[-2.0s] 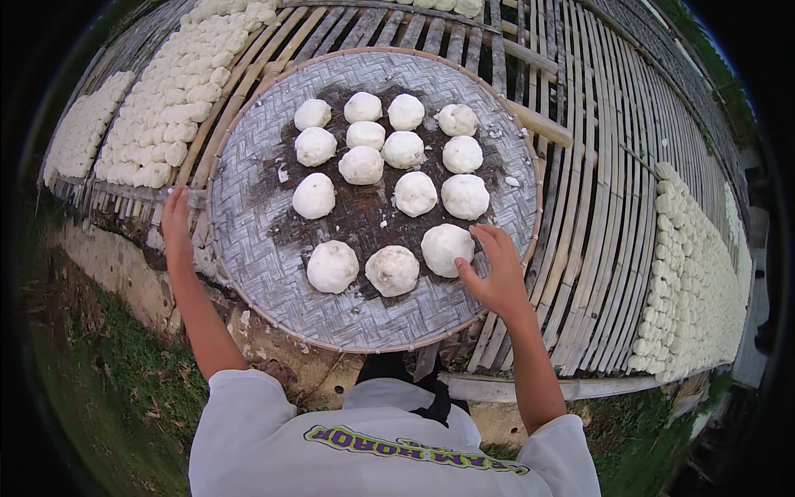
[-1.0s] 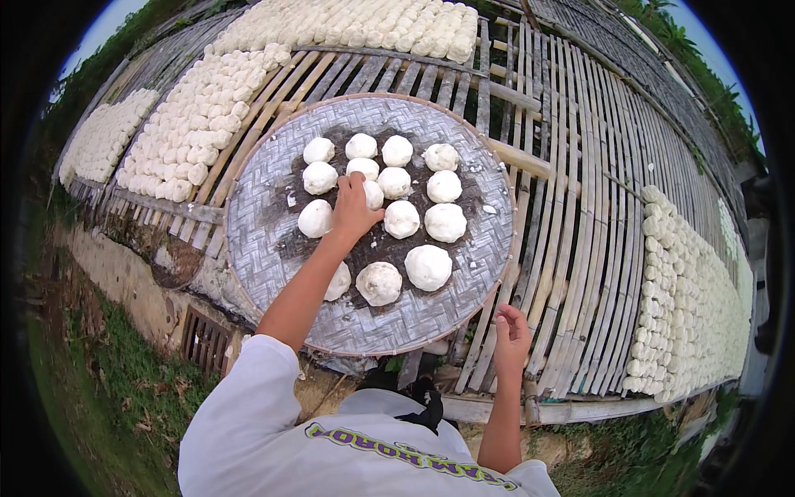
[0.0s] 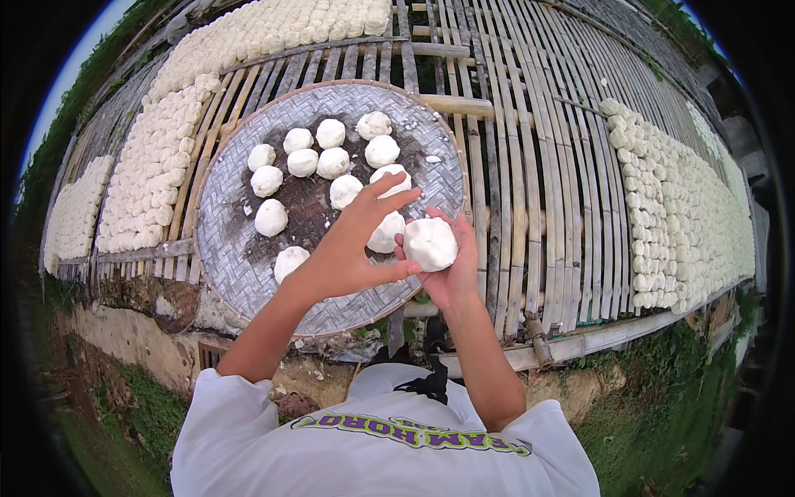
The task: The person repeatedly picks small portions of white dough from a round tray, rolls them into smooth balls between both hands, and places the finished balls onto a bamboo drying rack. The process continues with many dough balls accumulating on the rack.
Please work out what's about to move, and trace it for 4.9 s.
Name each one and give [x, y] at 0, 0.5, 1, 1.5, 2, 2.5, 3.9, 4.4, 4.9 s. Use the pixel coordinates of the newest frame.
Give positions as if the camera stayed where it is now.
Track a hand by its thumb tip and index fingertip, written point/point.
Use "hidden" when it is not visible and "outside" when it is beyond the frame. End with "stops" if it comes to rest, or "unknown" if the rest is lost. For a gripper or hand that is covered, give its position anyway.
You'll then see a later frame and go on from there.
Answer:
white dough ball: [430, 244] [546, 277] [623, 310] [639, 333] [613, 347] [639, 318] [624, 290] [617, 292] [624, 289]
left hand: [414, 268]/[415, 191] [485, 237]/[506, 236] [578, 267]/[596, 267] [622, 283]/[629, 278] [597, 287]/[606, 291] [613, 276]/[619, 280] [612, 271]/[614, 281] [615, 282]/[608, 279] [595, 277]/[589, 274]
right hand: [461, 214]/[427, 207] [545, 272]/[543, 250] [616, 295]/[611, 278] [651, 322]/[643, 293] [626, 324]/[615, 311] [644, 306]/[641, 292] [631, 296]/[627, 286] [620, 293]/[615, 289] [616, 300]/[626, 293]

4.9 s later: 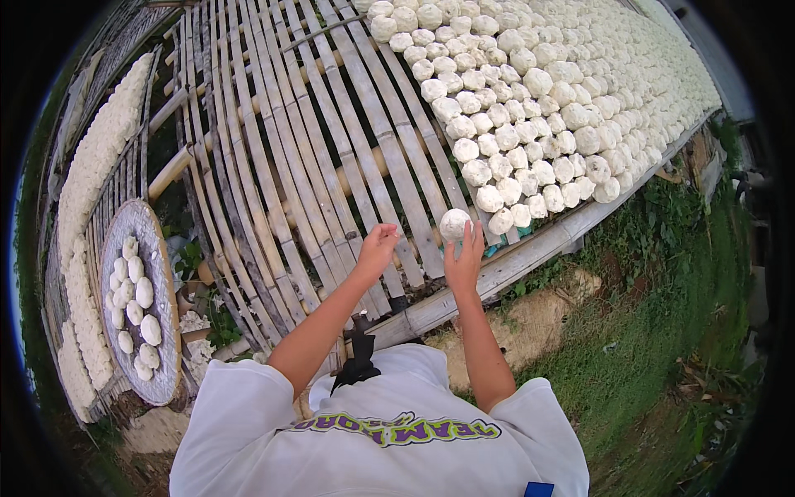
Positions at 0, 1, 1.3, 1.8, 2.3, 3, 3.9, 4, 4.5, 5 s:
white dough ball: [150, 329] [150, 329] [155, 327] [160, 312] [158, 326] [165, 321] [167, 305] [166, 312] [155, 313] [160, 328]
left hand: [396, 233]/[394, 228] [298, 347]/[296, 341] [247, 392]/[253, 381] [160, 384]/[166, 373] [164, 372]/[169, 365] [171, 381]/[175, 376] [151, 307]/[160, 297] [148, 311]/[157, 301] [137, 317]/[142, 299] [128, 320]/[143, 295]
right hand: [454, 243]/[471, 224] [172, 346]/[156, 338] [162, 338]/[144, 322] [158, 321]/[152, 308] [161, 340]/[146, 315] [170, 334]/[166, 328] [167, 312]/[164, 293] [160, 314]/[159, 298] [138, 300]/[140, 296] [140, 317]/[142, 301]

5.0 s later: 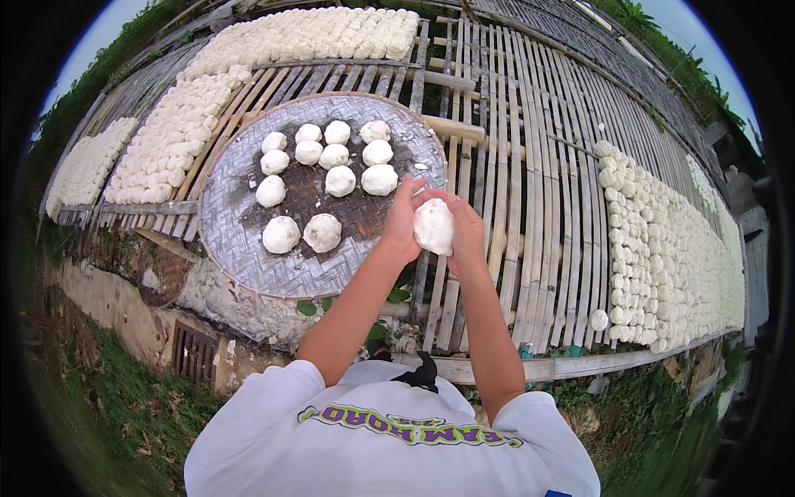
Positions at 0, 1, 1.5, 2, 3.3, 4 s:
white dough ball: [434, 226] [514, 262] [584, 291] [599, 304] [603, 303] [602, 295]
left hand: [403, 181]/[426, 183] [481, 228]/[501, 221] [572, 258]/[589, 260] [592, 277]/[607, 281] [600, 278]/[602, 288] [590, 289]/[583, 278]
right hand: [460, 199]/[449, 189] [553, 263]/[529, 241] [606, 277]/[597, 256] [603, 306]/[609, 278] [618, 307]/[611, 298] [612, 316]/[604, 314]

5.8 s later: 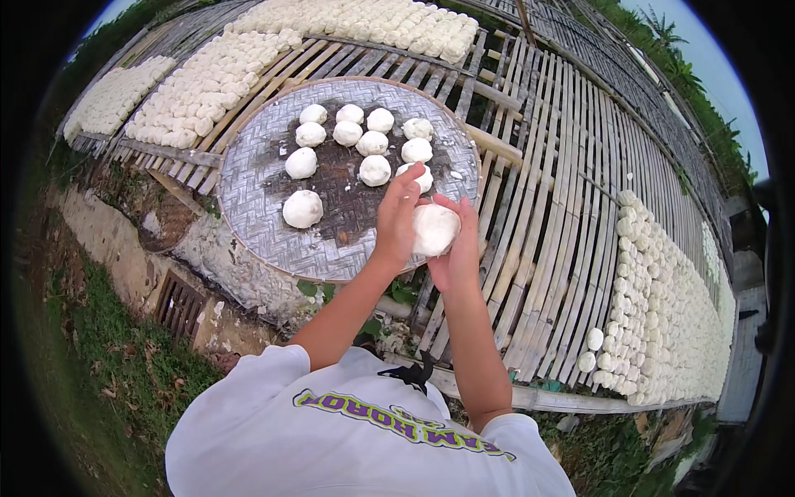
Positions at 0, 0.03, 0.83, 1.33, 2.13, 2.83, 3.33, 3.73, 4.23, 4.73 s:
white dough ball: [434, 230] [438, 231] [554, 297] [585, 335] [601, 315] stops
white dough ball: [302, 209] [302, 209] [302, 209] [302, 209] [302, 209] [302, 209] [302, 209] [293, 220] [343, 197] [450, 256]
left hand: [400, 187]/[419, 175] [402, 190]/[419, 176] [542, 241]/[556, 256] [588, 308]/[583, 316] [604, 306]/[601, 298] [522, 327]/[520, 321] [276, 202]/[276, 195] [277, 219]/[280, 206] [332, 162]/[335, 152] [435, 203]/[453, 207]
right hand: [459, 203]/[432, 193] [470, 209]/[443, 196] [584, 297]/[573, 273] [597, 338]/[588, 328] [612, 314]/[601, 313] [553, 366]/[545, 361] [366, 222]/[363, 215] [299, 208]/[294, 200] [369, 175]/[349, 170] [479, 243]/[466, 230]

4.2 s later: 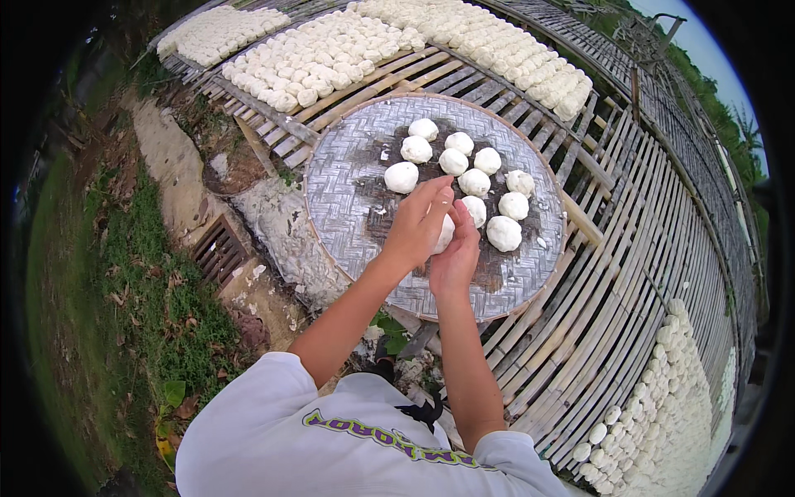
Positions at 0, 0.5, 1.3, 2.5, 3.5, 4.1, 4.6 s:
white dough ball: [439, 232] [514, 323] [589, 415] [617, 403] [626, 397] stops
left hand: [442, 196]/[446, 184] [520, 269]/[533, 277] [603, 380]/[611, 398] [625, 390]/[620, 393] [533, 373]/[528, 371] [475, 223]/[475, 192] [468, 192]/[490, 210]
right hand: [469, 218]/[449, 204] [545, 321]/[536, 302] [605, 428]/[611, 409] [628, 407]/[617, 403] [585, 417]/[582, 418] [510, 330]/[508, 320] [533, 355]/[528, 344]

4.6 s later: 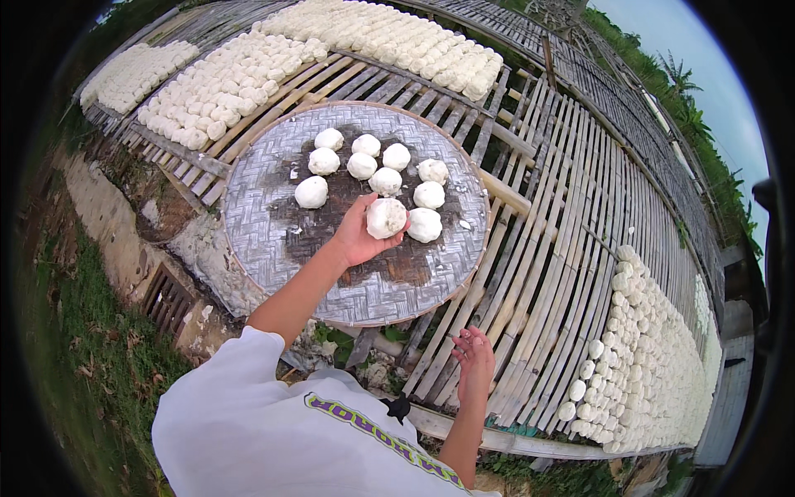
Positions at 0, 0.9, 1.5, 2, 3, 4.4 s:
white dough ball: [386, 217] [501, 344] [521, 385] [530, 383] [608, 409] [608, 327]
left hand: [377, 193]/[403, 205] [479, 292]/[503, 303] [531, 319]/[542, 333] [517, 317]/[528, 324] [578, 373]/[584, 381] [594, 315]/[589, 307]
right hand: [480, 336]/[473, 326] [513, 341]/[512, 322] [549, 381]/[545, 350] [546, 370]/[539, 349] [589, 406]/[600, 396] [598, 326]/[596, 326]

